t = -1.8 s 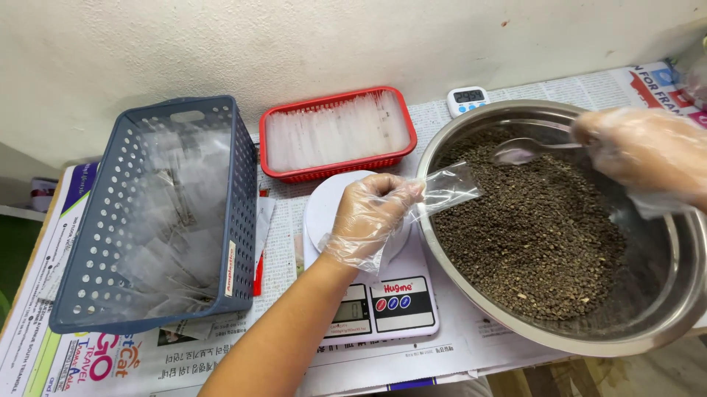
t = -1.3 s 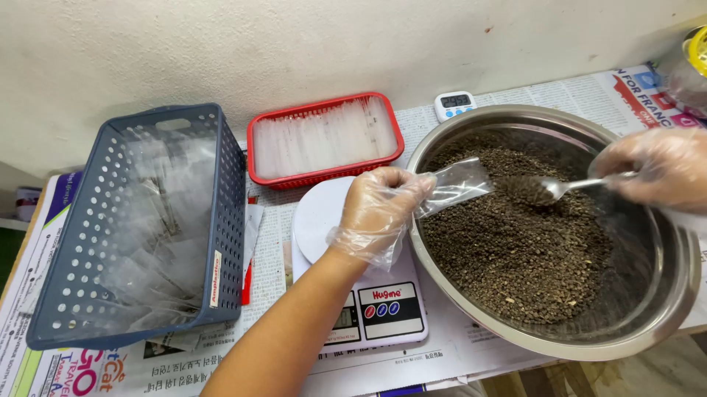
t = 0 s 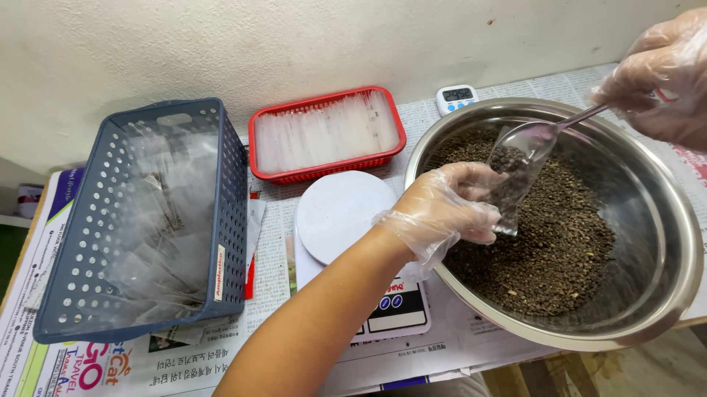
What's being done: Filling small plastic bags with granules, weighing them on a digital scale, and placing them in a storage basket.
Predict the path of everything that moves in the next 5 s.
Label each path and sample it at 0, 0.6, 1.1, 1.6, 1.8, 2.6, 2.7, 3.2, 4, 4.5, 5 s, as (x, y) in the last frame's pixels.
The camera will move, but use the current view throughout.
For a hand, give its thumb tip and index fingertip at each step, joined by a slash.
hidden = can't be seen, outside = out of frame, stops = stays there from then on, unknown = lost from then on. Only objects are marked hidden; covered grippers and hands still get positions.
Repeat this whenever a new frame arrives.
metal spoon: (556, 128) (536, 123) (535, 131) (531, 142) (529, 146) (523, 162) stops
small clear plastic bag: (510, 182) (501, 175) (454, 180) (418, 185) (397, 197) (336, 224) (336, 224) (336, 224) (280, 148) (191, 151) (169, 128)
left hand: (494, 220)/(499, 180) (497, 211)/(502, 173) (458, 207)/(471, 195) (413, 206)/(435, 189) (389, 196)/(406, 180) (279, 221)/(284, 194) (275, 223)/(269, 190) (308, 240)/(299, 216) (321, 245)/(293, 220) (292, 245)/(284, 216) (200, 308)/(248, 274)
right hand: (593, 124)/(593, 101) (594, 95)/(588, 81) (573, 128)/(566, 124) (470, 165)/(452, 134) (399, 181)/(379, 160) (372, 165)/(373, 147) (372, 160)/(375, 145) (362, 175)/(376, 166) (308, 110)/(299, 121) (208, 133)/(179, 134) (192, 96)/(159, 104)

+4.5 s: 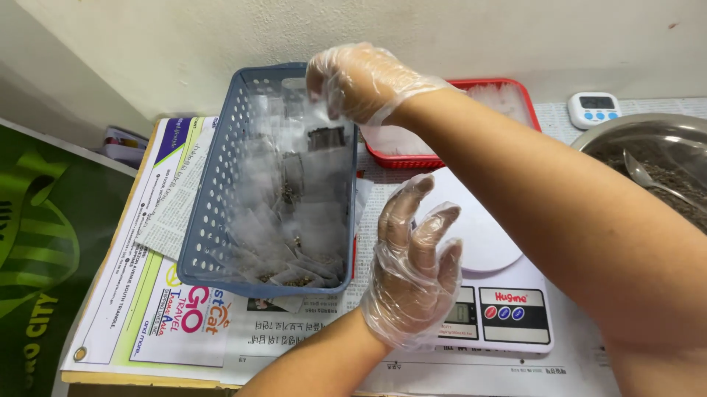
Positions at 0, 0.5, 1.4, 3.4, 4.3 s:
small clear plastic bag: (325, 124) (317, 96) (312, 97) hidden hidden
left hand: (453, 243)/(451, 210) (419, 300)/(444, 269) (302, 164)/(300, 157) (394, 85)/(412, 81) (495, 123)/(484, 98)
right hand: (344, 107)/(315, 104) (345, 66)/(308, 70) (354, 66)/(306, 60) unknown

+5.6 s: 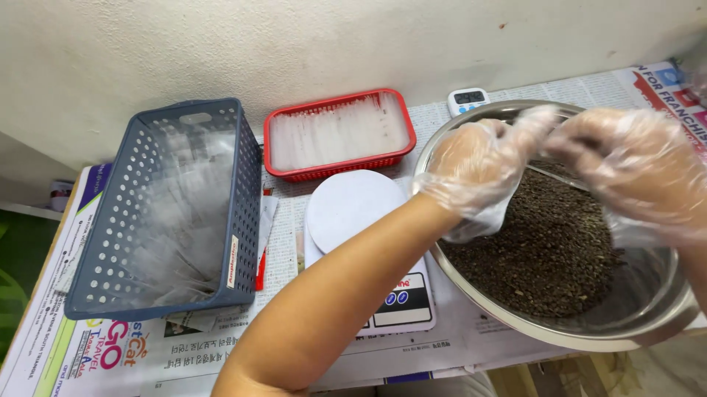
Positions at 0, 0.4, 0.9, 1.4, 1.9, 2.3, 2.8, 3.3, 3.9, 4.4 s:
metal spoon: (558, 178) (558, 178) (529, 163) (557, 173) (595, 135) (589, 147) (560, 134) (578, 130) hidden hidden
small clear plastic bag: (541, 146) (526, 164) (470, 189) (462, 174) (497, 160) (524, 162) (531, 169) (492, 167) (455, 167) (351, 183)
left hand: (543, 130)/(517, 166) (496, 157)/(485, 175) (435, 176)/(413, 204) (423, 161)/(400, 193) (461, 142)/(441, 180) (486, 145)/(463, 178) (517, 194)/(538, 169) (483, 185)/(493, 171) (456, 184)/(454, 151) (323, 202)/(320, 207)
right hand: (549, 147)/(552, 147) (590, 131)/(547, 177) (561, 170)/(558, 171) (583, 174)/(566, 170) (659, 132)/(636, 125) (635, 145)/(624, 144) (591, 151)/(611, 117) (617, 120)/(601, 126) (443, 154)/(443, 137) (369, 157)/(372, 146)

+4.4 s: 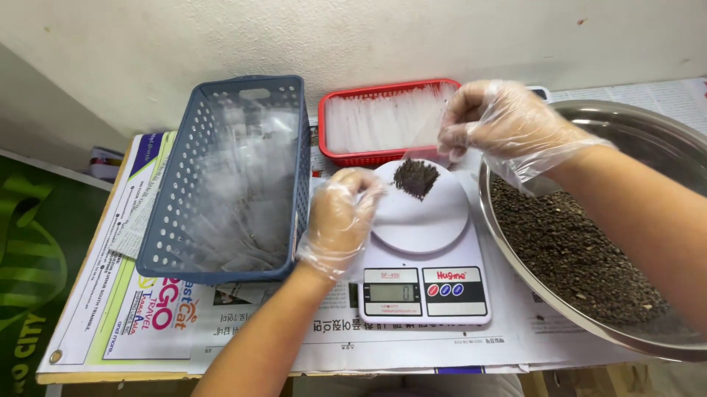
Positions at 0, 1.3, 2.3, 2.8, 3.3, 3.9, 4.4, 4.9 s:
small clear plastic bag: (420, 168) (412, 199) (380, 191) (262, 66) (267, 121) (278, 135) (266, 112) (281, 159)
left hand: (385, 185)/(380, 190) (381, 205)/(386, 201) (399, 214)/(369, 172) (383, 198)/(371, 180) (377, 191)/(365, 173) (238, 168)/(250, 161) (280, 179)/(289, 167) (253, 193)/(286, 187)
right hand: (438, 143)/(445, 132) (445, 150)/(456, 157) (407, 166)/(383, 152) (294, 35)/(271, 46) (277, 95)/(260, 106) (287, 123)/(270, 129) (276, 76)/(259, 79) (287, 152)/(280, 151)

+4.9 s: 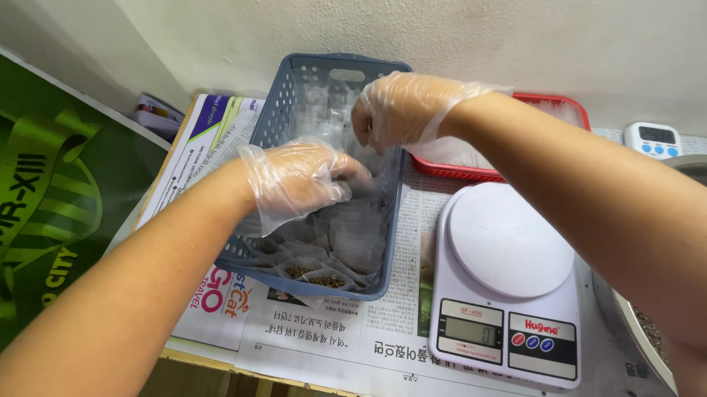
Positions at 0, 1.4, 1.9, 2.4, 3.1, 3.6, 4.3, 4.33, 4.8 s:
small clear plastic bag: hidden hidden hidden hidden (604, 129) outside (577, 103) (571, 89) (557, 63)
spare clear plastic bag: hidden hidden hidden hidden hidden hidden (596, 118) (574, 121) (542, 134)
left hand: (341, 190)/(371, 188) (460, 96)/(492, 42) (553, 128)/(556, 131) (540, 139)/(554, 140) (613, 108)/(633, 102) outside (568, 83)/(607, 62) (544, 82)/(587, 59) (502, 68)/(538, 35)

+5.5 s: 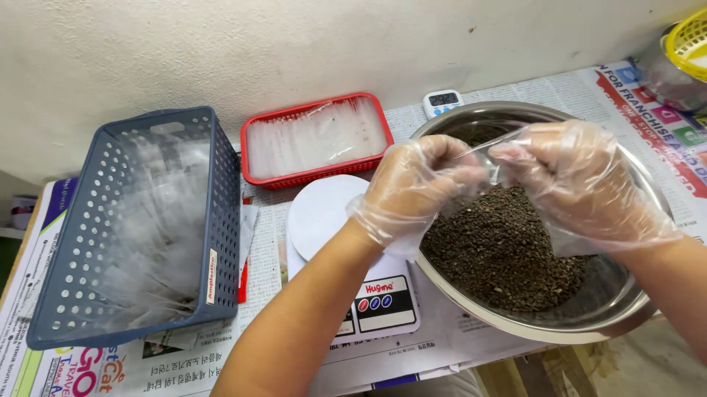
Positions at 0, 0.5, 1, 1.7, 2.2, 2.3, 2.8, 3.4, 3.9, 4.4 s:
metal spoon: (509, 171) (505, 170) (476, 161) (565, 130) (545, 133) (549, 132) (550, 132) (560, 122) (555, 136) (502, 174)
small clear plastic bag: (489, 160) (445, 168) (433, 161) (489, 161) (515, 165) (517, 161) (513, 164) (507, 190) (488, 171) (425, 167)
left hand: (487, 176)/(479, 172) (415, 163)/(420, 177) (404, 154)/(412, 189) (468, 148)/(463, 183) (493, 170)/(504, 146) (494, 188)/(503, 144) (488, 192)/(496, 156) (491, 222)/(505, 191) (483, 200)/(501, 179) (411, 192)/(429, 176)
right hand: (503, 151)/(505, 180) (526, 179)/(525, 174) (494, 159)/(468, 161) (598, 116)/(568, 122) (558, 129)/(544, 129) (564, 130)/(550, 128) (583, 124)/(555, 134) (595, 105)/(563, 110) (589, 127)/(560, 130) (468, 140)/(444, 113)

